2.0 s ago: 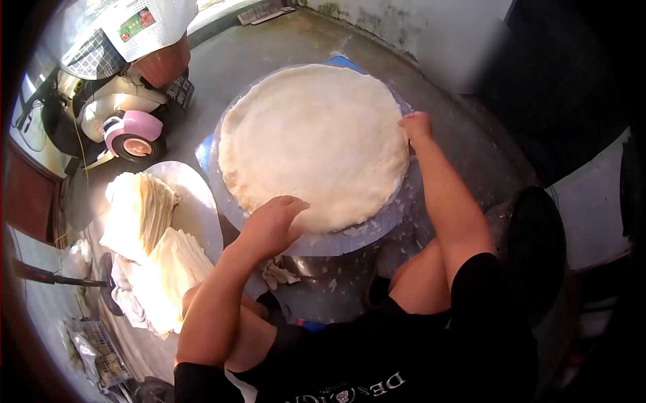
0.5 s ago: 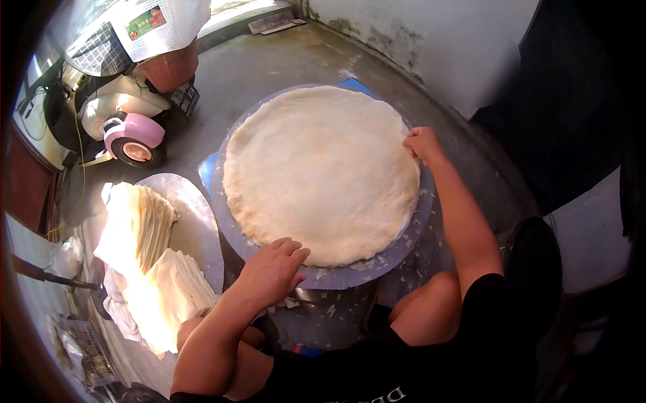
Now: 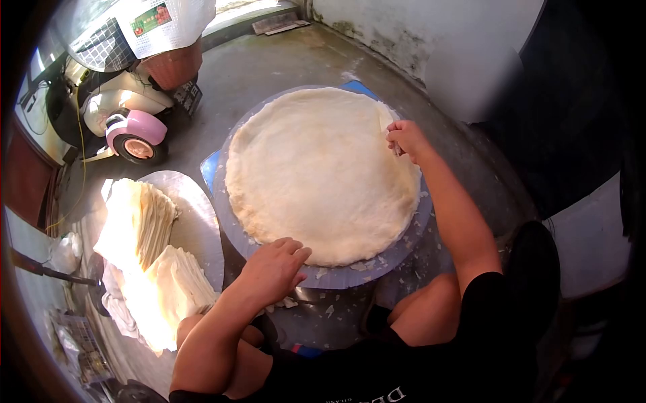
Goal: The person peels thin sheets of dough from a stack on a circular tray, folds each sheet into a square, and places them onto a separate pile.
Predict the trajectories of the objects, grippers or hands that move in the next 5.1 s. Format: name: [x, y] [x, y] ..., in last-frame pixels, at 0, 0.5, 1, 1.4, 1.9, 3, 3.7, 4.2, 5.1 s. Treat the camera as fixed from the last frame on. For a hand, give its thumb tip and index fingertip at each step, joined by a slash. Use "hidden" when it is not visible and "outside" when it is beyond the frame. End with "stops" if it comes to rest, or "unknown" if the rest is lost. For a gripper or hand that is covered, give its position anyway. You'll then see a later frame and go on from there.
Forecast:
thin pale dough sheet: [321, 173] [318, 175] [305, 184] [312, 183] [315, 192] [266, 302] [364, 241] [404, 102] [323, 196]
left hand: [302, 277]/[308, 252] [301, 277]/[308, 252] [279, 212]/[271, 186] [265, 142]/[287, 108] [277, 132]/[274, 133] [135, 238]/[144, 236] [198, 218]/[209, 202] [201, 138]/[200, 123] [247, 238]/[251, 237]
right hand: [386, 136]/[386, 133] [380, 131]/[382, 130] [310, 185]/[294, 173] [321, 231]/[299, 219] [361, 222]/[362, 193] [361, 374]/[347, 366] [480, 60]/[459, 53] [531, 70]/[518, 62] [413, 164]/[413, 174]

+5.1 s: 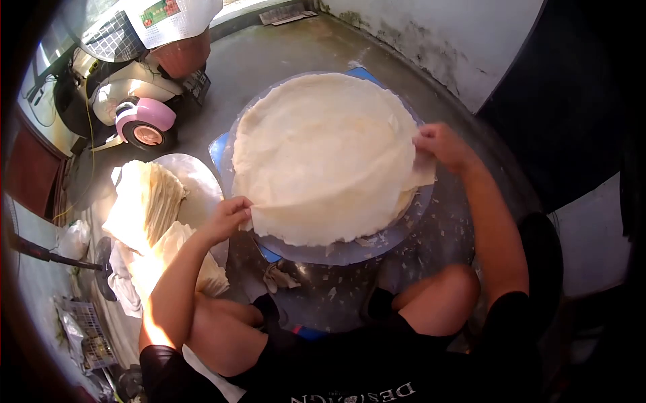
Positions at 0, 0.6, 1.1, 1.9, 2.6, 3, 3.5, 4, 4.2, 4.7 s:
thin pale dough sheet: [325, 171] [324, 164] [326, 169] [341, 176] [317, 175] [307, 178] [303, 180] [311, 182] [316, 177] [345, 167]
left hand: [251, 213]/[255, 212] [243, 200]/[243, 192] [248, 221]/[243, 211] [314, 130]/[316, 119] [387, 228]/[382, 195] [374, 225]/[365, 194] [293, 247]/[288, 243] [250, 229]/[254, 231] [255, 210]/[256, 211] [357, 187]/[356, 181]
right hand: [411, 142]/[411, 152] [406, 152]/[407, 149] [415, 169]/[418, 166] [416, 179]/[423, 177] [370, 167]/[362, 154] [334, 174]/[333, 159] [331, 172]/[339, 141] [315, 229]/[317, 201] [315, 245]/[322, 215] [329, 243]/[331, 228]

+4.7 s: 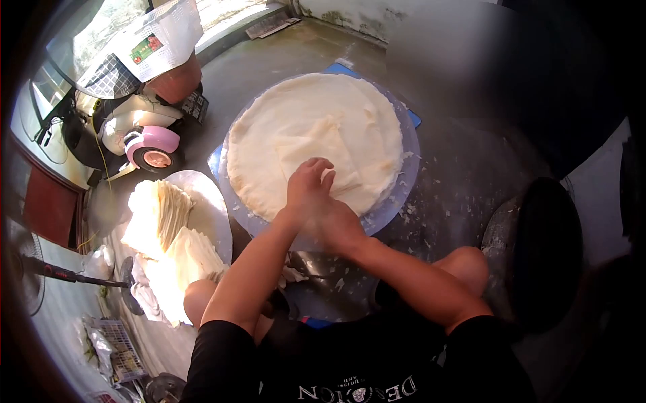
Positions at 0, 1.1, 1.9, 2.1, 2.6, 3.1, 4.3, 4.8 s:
thin pale dough sheet: [317, 156] [312, 161] [213, 168] [139, 229] [181, 278] [180, 271] [187, 268] [187, 268]
thin pale dough sheet: hidden hidden [239, 214] [239, 214] [239, 214] [239, 214] [309, 151] [300, 148]
left hand: [331, 173]/[330, 167] [270, 134]/[267, 125] [210, 263]/[224, 245] [162, 280]/[185, 257] [188, 295]/[195, 286] [174, 286]/[153, 274] [235, 215]/[230, 189] [283, 193]/[286, 188]
right hand: [312, 229]/[314, 215] [346, 169]/[359, 161] [188, 157]/[190, 152] [117, 207]/[118, 206] [176, 242]/[177, 240] [191, 267]/[174, 249] [380, 105]/[383, 103] [341, 106]/[343, 108]

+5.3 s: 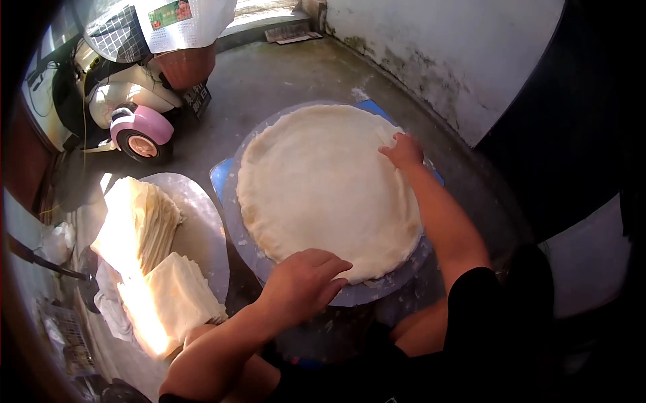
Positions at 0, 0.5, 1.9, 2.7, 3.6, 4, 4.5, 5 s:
thin pale dough sheet: [328, 191] [327, 190] [318, 191] [343, 196] [411, 383] hidden [421, 233] [383, 252]
left hand: [341, 283]/[347, 266] [339, 292]/[345, 275] [332, 292]/[338, 273] [291, 184]/[299, 183] outside/[299, 399] outside [282, 109]/[264, 86] [264, 293]/[279, 286]
right hand: [386, 148]/[398, 139] [388, 131]/[388, 129] [345, 136]/[351, 140] [341, 233]/[347, 234] outside unknown

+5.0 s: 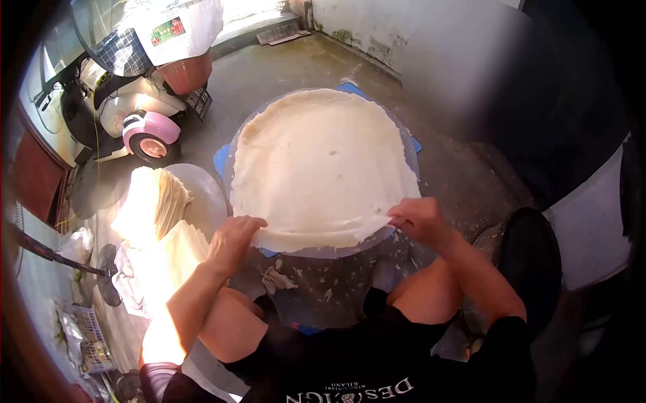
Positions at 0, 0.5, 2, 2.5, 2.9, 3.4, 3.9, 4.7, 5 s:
thin pale dough sheet: [325, 176] [311, 194] [315, 174] [316, 102] [325, 176] [325, 180] [318, 181] [299, 181] [306, 182]
left hand: [249, 234]/[259, 225] [251, 268]/[257, 262] [215, 217]/[214, 211] [184, 116]/[185, 111] [242, 211]/[239, 204] [296, 206]/[297, 179] [373, 224]/[366, 195] [342, 202]/[341, 197] [307, 186]/[307, 183]
right hand: [388, 223]/[392, 215] [366, 199]/[370, 192] [398, 110]/[400, 108] [425, 75]/[428, 76] [409, 175]/[411, 172] [408, 182]/[409, 176] [398, 158]/[396, 154] [329, 187]/[328, 187] [337, 204]/[336, 194]

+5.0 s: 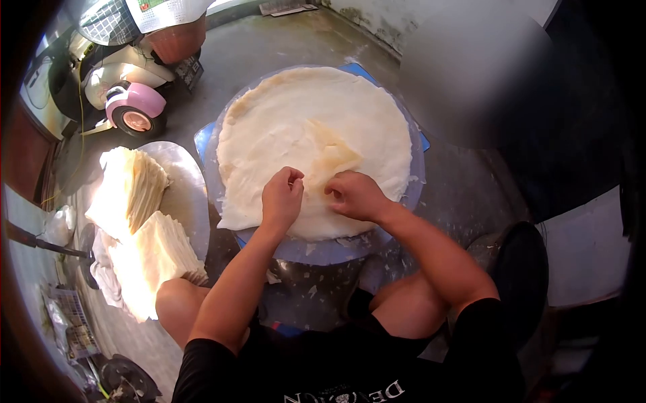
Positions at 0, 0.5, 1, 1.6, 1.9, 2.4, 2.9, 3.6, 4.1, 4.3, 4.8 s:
thin pale dough sheet: [298, 176] [306, 178] [326, 185] [319, 175] [312, 175] [296, 177] [286, 180] [325, 172] [328, 168] [323, 169] [317, 168]
left hand: [299, 181]/[299, 178] [299, 184]/[301, 180] [340, 146]/[341, 144] [349, 127]/[339, 131] [342, 130]/[332, 131] [271, 196]/[270, 199] [229, 219]/[227, 225] [345, 186]/[339, 179] [315, 204]/[317, 191] [315, 209]/[317, 194] [250, 244]/[243, 217]
right hand: [332, 206]/[332, 194] [362, 176]/[362, 176] [408, 180]/[406, 178] [327, 199]/[324, 195] [330, 177]/[336, 163] [321, 157]/[337, 130] [314, 179]/[323, 159] [292, 247]/[305, 215] [338, 208]/[342, 210] [344, 200]/[349, 198] [350, 191]/[360, 184]

